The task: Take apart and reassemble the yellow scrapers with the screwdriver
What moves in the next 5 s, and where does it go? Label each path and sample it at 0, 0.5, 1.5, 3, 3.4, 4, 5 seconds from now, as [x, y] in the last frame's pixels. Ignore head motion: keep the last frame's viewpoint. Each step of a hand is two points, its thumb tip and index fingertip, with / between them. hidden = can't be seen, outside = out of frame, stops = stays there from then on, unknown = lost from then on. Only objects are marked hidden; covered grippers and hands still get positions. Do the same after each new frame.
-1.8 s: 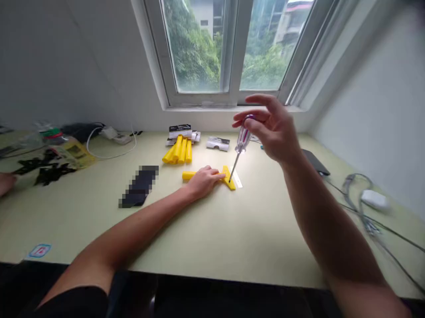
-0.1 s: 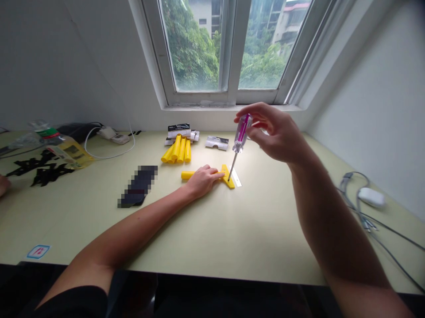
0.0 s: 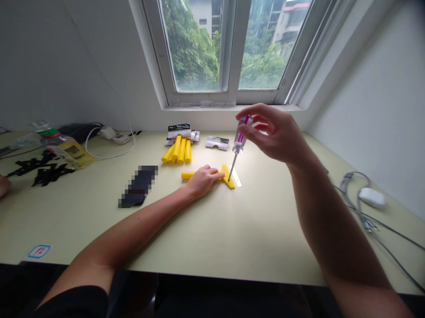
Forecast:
purple-handled screwdriver: [240, 141] [243, 136] hidden hidden [246, 148] [257, 153] [255, 151]
yellow scraper handle: [203, 176] [202, 176] [200, 173] [202, 172] [214, 166] [220, 164] [220, 163]
left hand: [218, 178]/[226, 177] [217, 177]/[225, 175] [211, 174]/[221, 169] [217, 172]/[219, 168] [226, 167]/[228, 163] [234, 167]/[236, 163] [235, 164]/[238, 160]
right hand: [241, 132]/[236, 120] [252, 117]/[241, 112] unknown

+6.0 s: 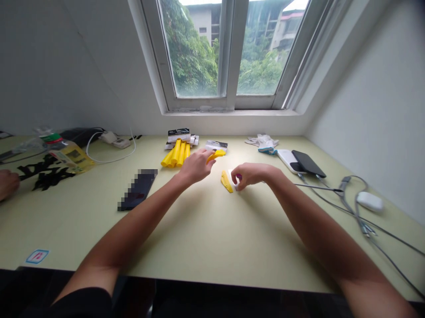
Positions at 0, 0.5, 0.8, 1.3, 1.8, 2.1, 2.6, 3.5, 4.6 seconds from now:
yellow scraper handle: [205, 159] [194, 179] [194, 180] [193, 184] [194, 185] [193, 185] [194, 187] [193, 187] [188, 181]
yellow clamp plate: [226, 182] [226, 182] [226, 182] [226, 182] [226, 182] [226, 182] [226, 182] [223, 182] [215, 179]
left hand: [215, 161]/[215, 155] [203, 180]/[205, 173] [203, 181]/[205, 174] [204, 184]/[206, 177] [204, 185]/[206, 179] [205, 185]/[206, 181] [204, 187]/[206, 181] [204, 187]/[206, 181] [199, 181]/[200, 175]
right hand: [239, 190]/[237, 186] [241, 187]/[238, 185] [242, 188]/[239, 188] [245, 187]/[242, 186] [252, 174]/[250, 173] [232, 172]/[232, 171] [245, 175]/[242, 175] [229, 197]/[216, 174] [219, 192]/[215, 171]

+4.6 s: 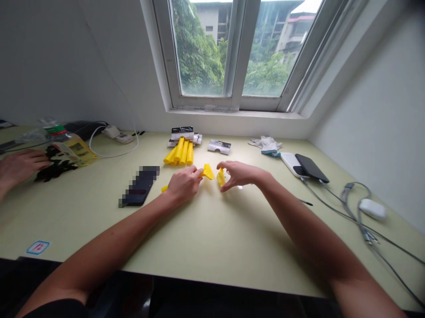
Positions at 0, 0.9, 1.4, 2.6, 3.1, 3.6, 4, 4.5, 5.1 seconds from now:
yellow scraper handle: [191, 178] [192, 180] [197, 187] [201, 186] [204, 182] [204, 184] [202, 175] stops
metal scraper blade: [240, 186] [240, 186] [240, 186] [240, 186] [240, 186] [239, 182] [238, 180] stops
left hand: [202, 179]/[203, 173] [204, 181]/[204, 175] [210, 189]/[213, 182] [209, 169]/[207, 170] [198, 165]/[203, 165] [205, 178]/[210, 171] [202, 177]/[207, 171] [222, 195]/[221, 192] [210, 168]/[211, 165]
right hand: [222, 192]/[218, 171] [228, 185]/[224, 180] [229, 179]/[224, 179] [229, 178]/[225, 179] [226, 178]/[221, 176] [223, 180]/[213, 177] [231, 176]/[217, 175] [243, 179]/[234, 177] [253, 178]/[251, 176]

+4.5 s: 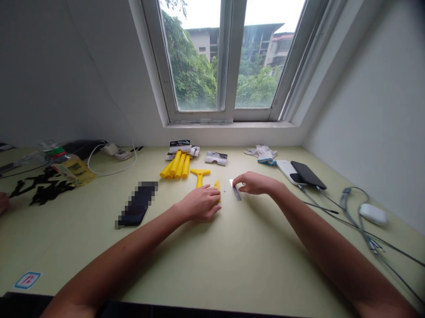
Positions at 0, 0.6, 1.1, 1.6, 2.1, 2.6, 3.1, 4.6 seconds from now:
yellow scraper with blade: hidden hidden hidden [177, 163] [176, 161] [192, 162] [216, 186] [219, 193]
cardboard packaging sleeve: [180, 146] [180, 146] [180, 146] [180, 146] [183, 146] [192, 144] [216, 165] [213, 167]
left hand: [221, 208]/[220, 206] [207, 182]/[209, 178] [192, 166]/[193, 166] [176, 161]/[173, 161] [182, 161]/[177, 161] [201, 166]/[196, 165] [225, 194]/[222, 183] [211, 167]/[215, 168]
right hand: [242, 190]/[233, 189] [252, 189]/[249, 186] [256, 188]/[252, 187] [252, 170]/[247, 170] [256, 175]/[252, 173] [242, 163]/[238, 164] [231, 163]/[234, 168] [230, 158]/[232, 166]

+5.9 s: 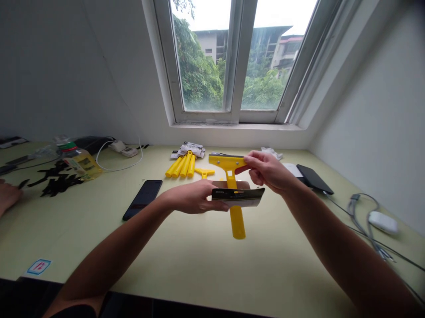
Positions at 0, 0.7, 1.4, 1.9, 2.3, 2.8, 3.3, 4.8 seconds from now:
purple-handled screwdriver: [282, 183] [282, 183] [282, 183] [282, 183] [282, 183] [282, 183] [282, 183] [273, 181]
yellow scraper with blade: [233, 189] [236, 169] [244, 167] [255, 146] [279, 135] [265, 144] [255, 151] [217, 197]
cardboard packaging sleeve: [237, 195] [237, 201] [240, 189] [237, 174] [238, 183] [223, 155] [227, 157] [229, 156]
left hand: [228, 209]/[233, 208] [229, 220]/[223, 223] [228, 205]/[228, 210] [225, 184]/[231, 184] [223, 180]/[227, 179] [219, 156]/[218, 148] [222, 158]/[221, 155] [215, 191]/[222, 194]
right hand: [242, 156]/[247, 163] [253, 143]/[255, 150] [274, 142]/[273, 145] [291, 131]/[286, 136] [317, 122]/[312, 127] [302, 125]/[297, 132] [283, 131]/[279, 137] [271, 181]/[272, 179]

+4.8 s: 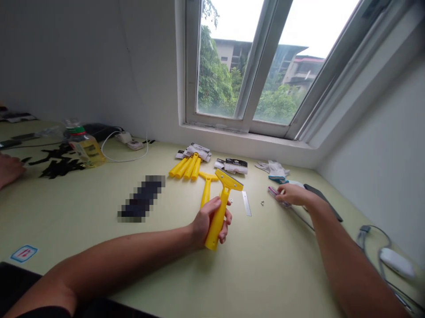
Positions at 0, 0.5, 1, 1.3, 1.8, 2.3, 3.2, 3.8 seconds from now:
purple-handled screwdriver: [280, 198] [319, 158] [301, 184] [284, 187] [276, 187] [264, 177] [286, 158] [271, 159]
yellow scraper with blade: [221, 207] [224, 217] [228, 236] [228, 233] [228, 233] [229, 233] [212, 179] [208, 177]
left hand: [221, 199]/[227, 204] [235, 218]/[226, 212] [229, 246]/[232, 231] [231, 242]/[240, 233] [230, 242]/[241, 234] [234, 241]/[242, 233] [216, 185]/[212, 182] [211, 181]/[208, 179]
right hand: [277, 198]/[278, 195] [318, 153]/[305, 148] [302, 160]/[297, 182] [279, 164]/[282, 183] [269, 167]/[274, 184] [251, 169]/[257, 166] [289, 147]/[292, 153] [273, 157]/[272, 151]

